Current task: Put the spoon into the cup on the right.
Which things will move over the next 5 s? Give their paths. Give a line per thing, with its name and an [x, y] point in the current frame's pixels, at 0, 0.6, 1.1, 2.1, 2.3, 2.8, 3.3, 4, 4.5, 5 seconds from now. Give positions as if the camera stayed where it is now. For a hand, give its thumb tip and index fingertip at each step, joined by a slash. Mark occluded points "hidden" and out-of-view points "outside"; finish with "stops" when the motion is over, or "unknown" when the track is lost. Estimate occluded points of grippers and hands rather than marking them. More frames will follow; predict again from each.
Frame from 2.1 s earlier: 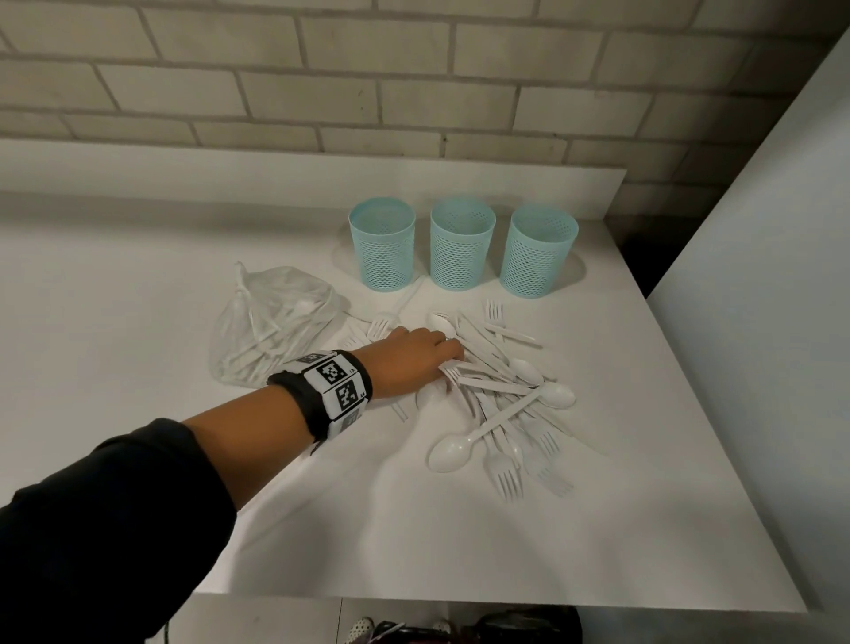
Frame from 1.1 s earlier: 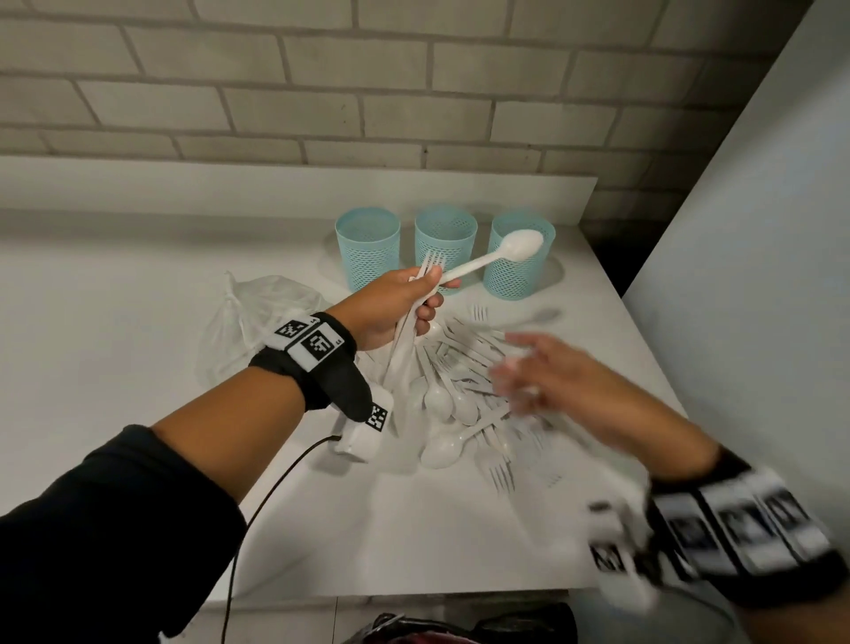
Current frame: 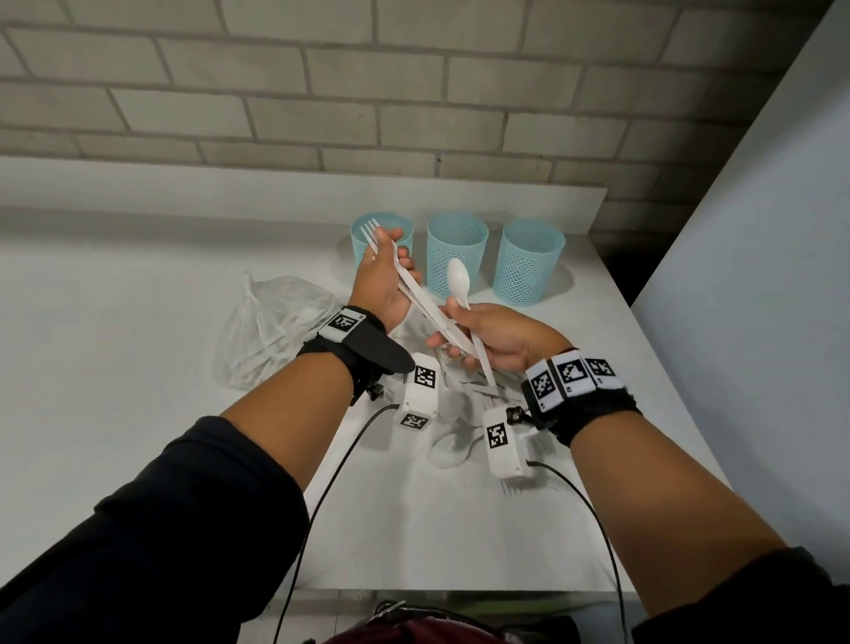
white plastic spoon: [471, 325] [464, 318] [527, 219] [554, 240] stops
white plastic fork: [398, 270] [404, 270] [420, 237] [443, 242] [445, 245] [474, 225] hidden hidden [468, 226] [468, 226]
pair of white plastic knives: [436, 313] [427, 295] [436, 279] [434, 278] [431, 276] [420, 275] [422, 279] [442, 242] [439, 292] [430, 168]
left hand: [379, 229]/[403, 235] [418, 267]/[436, 267] [432, 244]/[452, 248] [452, 247]/[467, 251] [450, 246]/[467, 256] [431, 254]/[448, 247] [437, 247]/[460, 255] [406, 260]/[420, 263] [407, 253]/[411, 256] [397, 315]/[377, 310]
right hand: [445, 300]/[426, 318] [439, 299]/[428, 317] [522, 184]/[508, 203] [458, 174]/[475, 154] [440, 204]/[441, 203] [494, 184]/[484, 190] [411, 220]/[412, 218] [478, 211]/[482, 208] [427, 286]/[421, 302] [422, 168]/[422, 154]

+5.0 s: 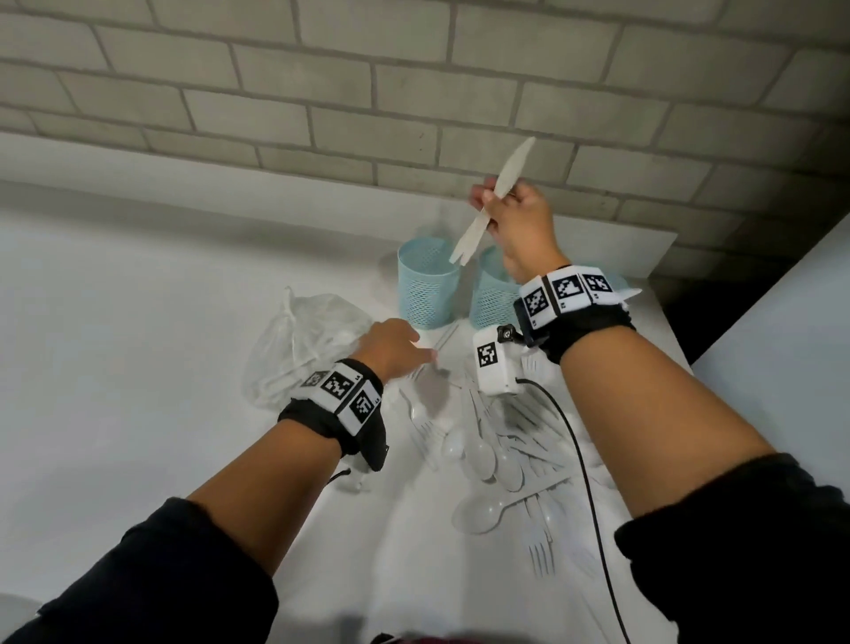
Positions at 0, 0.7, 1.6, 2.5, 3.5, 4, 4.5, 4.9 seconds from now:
pair of white plastic knives: [493, 202] [471, 247] stops
white plastic spoon: hidden hidden hidden [542, 397] [543, 374] [572, 331] [586, 312] [582, 323]
bunch of white plastic knives: hidden hidden hidden [492, 301] [476, 289] [480, 295] [490, 302] [470, 300]
pair of white plastic forks: hidden hidden hidden [481, 369] [468, 344] [473, 350] [470, 350] [457, 345]
pile of white plastic cutlery: [505, 445] [505, 445] [508, 455] [514, 475] stops
left hand: [436, 350]/[414, 340] [453, 398]/[424, 364] [499, 396]/[444, 367] [496, 318]/[509, 327] [488, 289]/[497, 291] [494, 303]/[503, 305] [503, 308]/[508, 309] [477, 297]/[492, 306]
right hand: [483, 199]/[486, 186] [466, 213]/[464, 191] [493, 407]/[516, 386] [496, 336]/[501, 339] [503, 310]/[497, 336] [561, 307]/[560, 301] [580, 261]/[570, 270] [546, 286]/[544, 286]

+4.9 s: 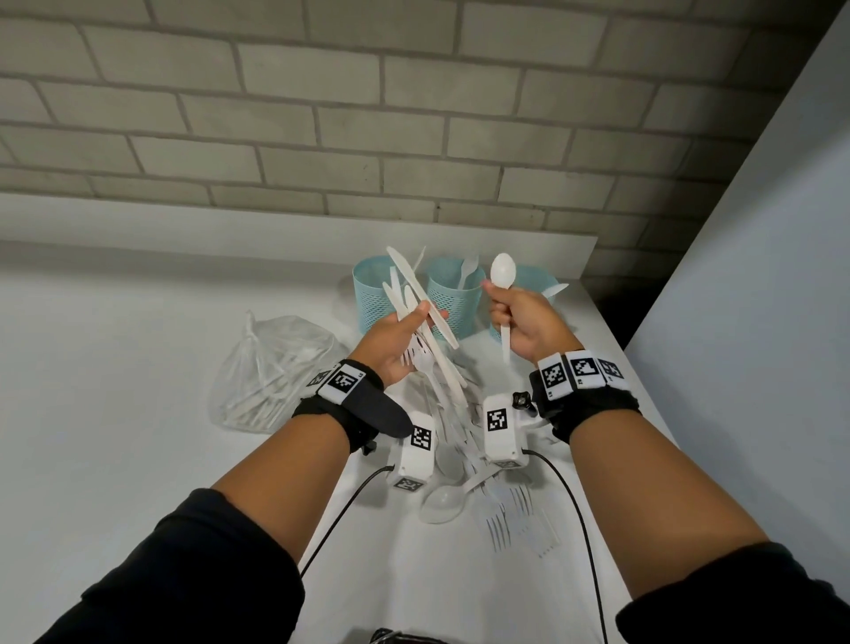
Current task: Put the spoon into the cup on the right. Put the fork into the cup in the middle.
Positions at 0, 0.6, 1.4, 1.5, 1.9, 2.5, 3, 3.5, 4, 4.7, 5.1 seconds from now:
white plastic spoon: [505, 303] [508, 308] [536, 270] stops
bunch of white plastic knives: [421, 305] [421, 302] [435, 296] [439, 295] [442, 290] [460, 280] [462, 271] [472, 252] [479, 251] [481, 254] [469, 231]
pair of white plastic forks: [414, 348] [418, 344] [423, 337] [424, 338] [422, 335] [425, 333] [425, 335] [425, 344] [423, 344] [417, 344] [415, 340]
left hand: [427, 302]/[442, 309] [428, 299]/[440, 301] [441, 295]/[449, 295] [444, 296]/[450, 297] [448, 293]/[452, 289] [451, 295]/[464, 296] [454, 296]/[464, 300] [453, 304]/[463, 310] [457, 307]/[464, 309] [441, 302]/[451, 308] [427, 292]/[441, 302]
right hand: [486, 287]/[484, 287] [501, 294]/[482, 296] [529, 259]/[544, 240] [530, 244]/[542, 226] [426, 256]/[433, 283] [429, 276]/[436, 288] [443, 260]/[442, 277] [434, 243]/[435, 245] [447, 241]/[454, 247] [475, 215]/[463, 237] [457, 192]/[454, 230]

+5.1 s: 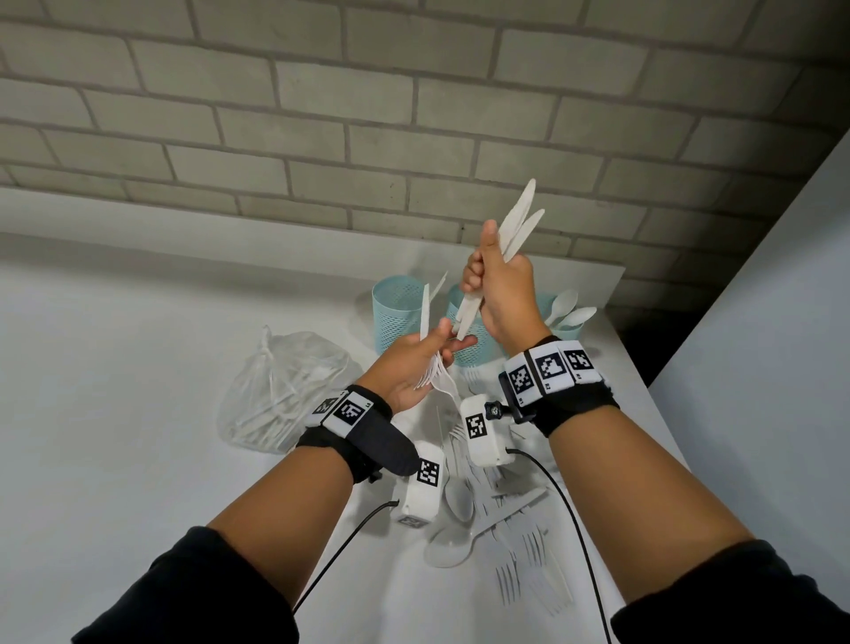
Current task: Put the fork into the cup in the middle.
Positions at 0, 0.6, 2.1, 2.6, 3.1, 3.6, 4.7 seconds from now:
bunch of white plastic knives: [495, 260] [474, 252] [430, 293] stops
pair of white plastic forks: [432, 368] [415, 367] [437, 358] [462, 344] [459, 350] [455, 352] [500, 283]
left hand: [447, 320]/[462, 330] [423, 324]/[441, 336] [430, 305]/[443, 316] [487, 393]/[486, 399] [454, 350]/[456, 348] [448, 316]/[460, 329] [463, 388]/[453, 357]
right hand: [485, 220]/[480, 259] [456, 227]/[451, 262] [448, 393]/[438, 400] [469, 329]/[466, 324] [468, 343]/[479, 357] [454, 352]/[466, 368] [485, 283]/[487, 272]

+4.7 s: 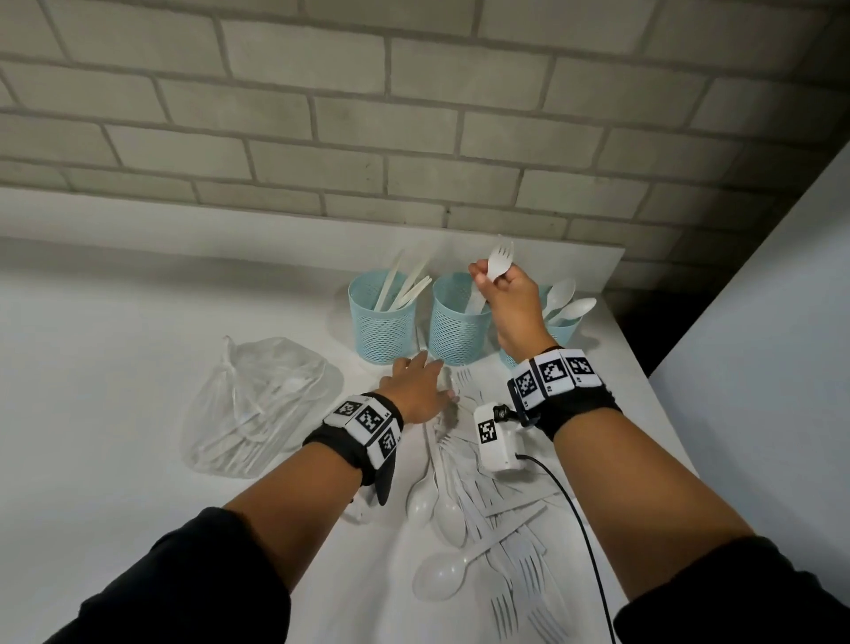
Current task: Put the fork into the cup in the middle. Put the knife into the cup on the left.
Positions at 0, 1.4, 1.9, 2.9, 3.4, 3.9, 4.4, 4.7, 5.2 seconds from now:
pair of white plastic forks: [490, 276] [443, 285] stops
bunch of white plastic knives: hidden hidden hidden [474, 402] [481, 451] [481, 409] [498, 396] [490, 397] [477, 374]
pair of white plastic forks: hidden hidden hidden hidden hidden [453, 390] [463, 388] [462, 386] [458, 365]
pile of white plastic cutlery: [485, 505] [496, 498] [493, 491] [474, 467] [473, 483] [467, 479] stops
left hand: [452, 392]/[441, 356] [491, 594]/[464, 446] [475, 521]/[410, 427] [475, 458]/[481, 433] [437, 435]/[446, 421] [454, 402]/[395, 356] [470, 389]/[385, 317] [466, 386]/[387, 323] [463, 386]/[470, 348]
right hand: [473, 276]/[475, 264] [506, 499]/[543, 504] [493, 479]/[513, 486] [469, 445]/[467, 439] [463, 424]/[463, 401] [478, 364]/[467, 369] [517, 327]/[506, 332] [505, 333]/[493, 332] [472, 353]/[472, 343]

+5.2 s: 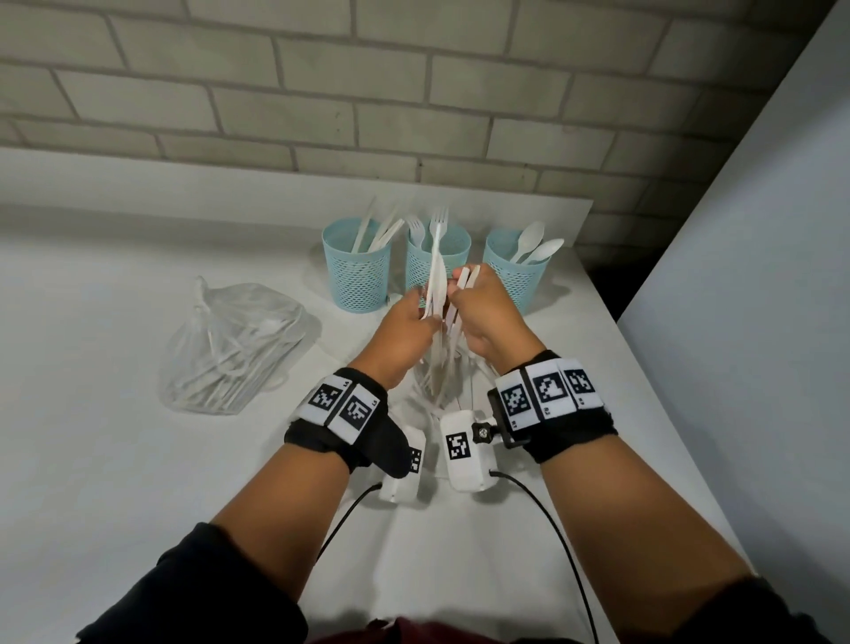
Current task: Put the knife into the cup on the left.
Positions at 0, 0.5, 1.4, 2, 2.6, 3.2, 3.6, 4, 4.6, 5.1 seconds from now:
bunch of white plastic knives: [449, 303] [451, 300] [496, 307] [469, 318] [453, 273] [385, 183] [386, 229] stops
white plastic spoon: hidden [411, 388] [409, 387] [407, 387] [390, 349] [356, 328] [370, 327] [388, 314] [426, 283] [557, 214]
pair of white plastic forks: [432, 299] [427, 294] [420, 300] [405, 293] [370, 280] [318, 262] [329, 267] [335, 268] [372, 260] [422, 284]
left hand: [437, 319]/[444, 284] [441, 296]/[460, 304] [439, 309]/[442, 312] [440, 314]/[441, 304] [402, 302]/[404, 289] [347, 283]/[349, 266] [364, 286]/[367, 272] [373, 279]/[372, 265] [407, 268]/[421, 261] [439, 286]/[452, 288]
right hand: [444, 286]/[444, 276] [463, 246]/[438, 243] [512, 238]/[498, 262] [446, 288]/[447, 296] [450, 233]/[435, 254] [378, 172]/[370, 164] [370, 192]/[384, 153] [398, 258]/[400, 283] [454, 290]/[448, 300] [595, 199]/[601, 172]

